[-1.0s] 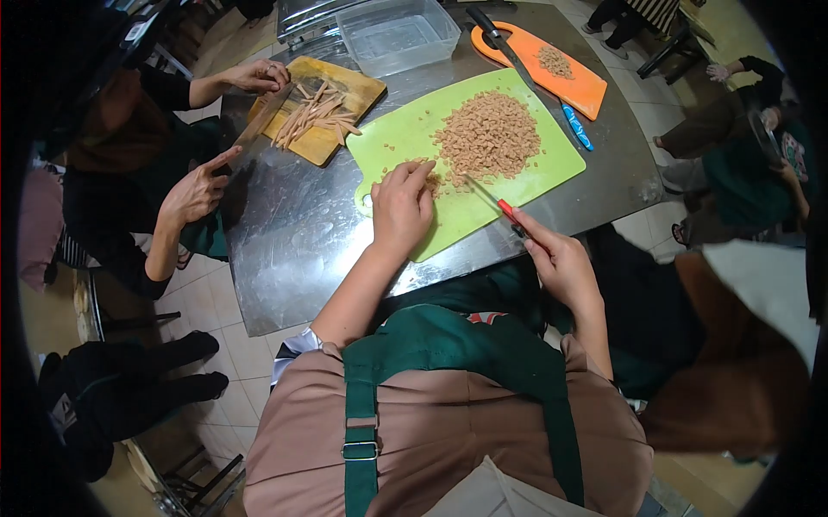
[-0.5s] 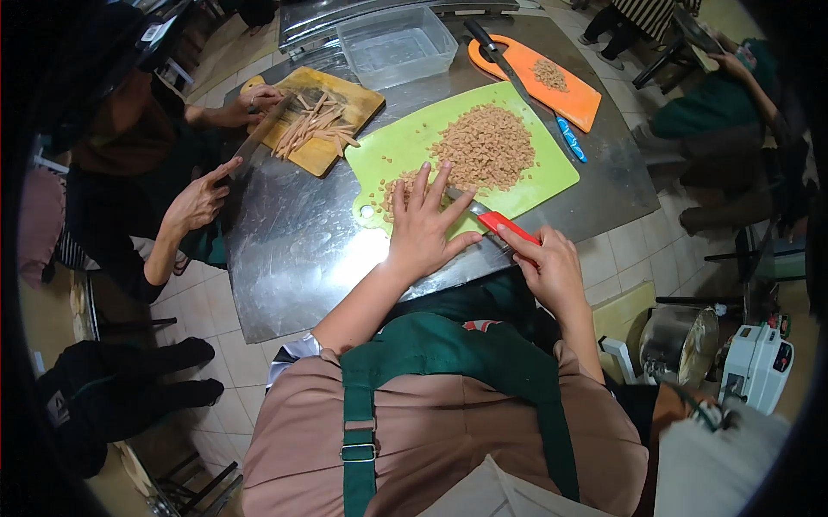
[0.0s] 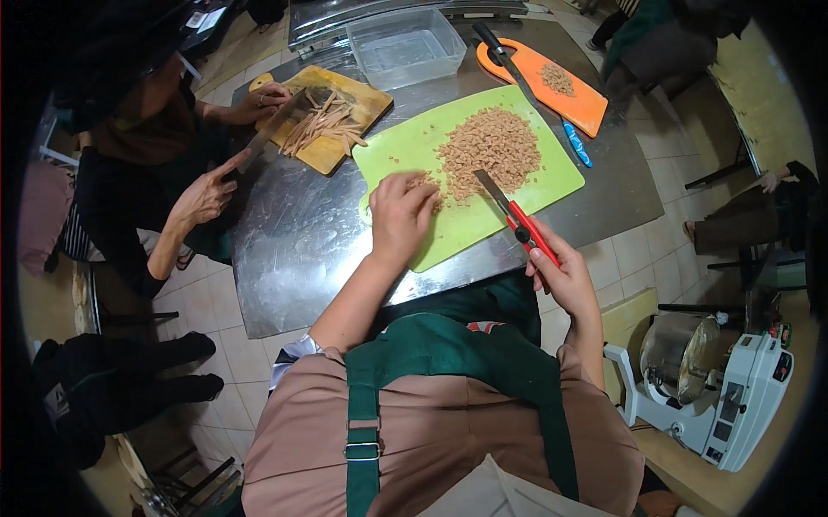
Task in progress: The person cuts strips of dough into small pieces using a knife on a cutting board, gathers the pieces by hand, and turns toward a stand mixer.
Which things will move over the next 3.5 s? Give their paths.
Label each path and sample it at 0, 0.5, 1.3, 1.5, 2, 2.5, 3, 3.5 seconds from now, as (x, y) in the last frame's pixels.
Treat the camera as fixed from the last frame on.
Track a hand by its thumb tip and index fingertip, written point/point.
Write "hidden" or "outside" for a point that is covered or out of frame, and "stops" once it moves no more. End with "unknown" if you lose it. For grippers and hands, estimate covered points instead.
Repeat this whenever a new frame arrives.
red-handled utility knife: (516, 213) (338, 259) (320, 256) (315, 238) stops
pile of chopped dough pieces: (422, 193) (411, 197) (433, 190) (480, 161) (480, 155) (488, 155) stops
left hand: (438, 200)/(430, 179) (282, 218)/(279, 210) (320, 244)/(300, 228) (348, 252)/(319, 229) (361, 244)/(336, 202) (434, 185)/(414, 155) (427, 172)/(414, 147) (436, 178)/(421, 151)
right hand: (532, 252)/(528, 220) (377, 293)/(349, 264) (379, 214)/(366, 195) (414, 184)/(405, 168) (501, 127)/(502, 122) (570, 152)/(573, 132) (566, 156)/(561, 146) (600, 191)/(597, 181)

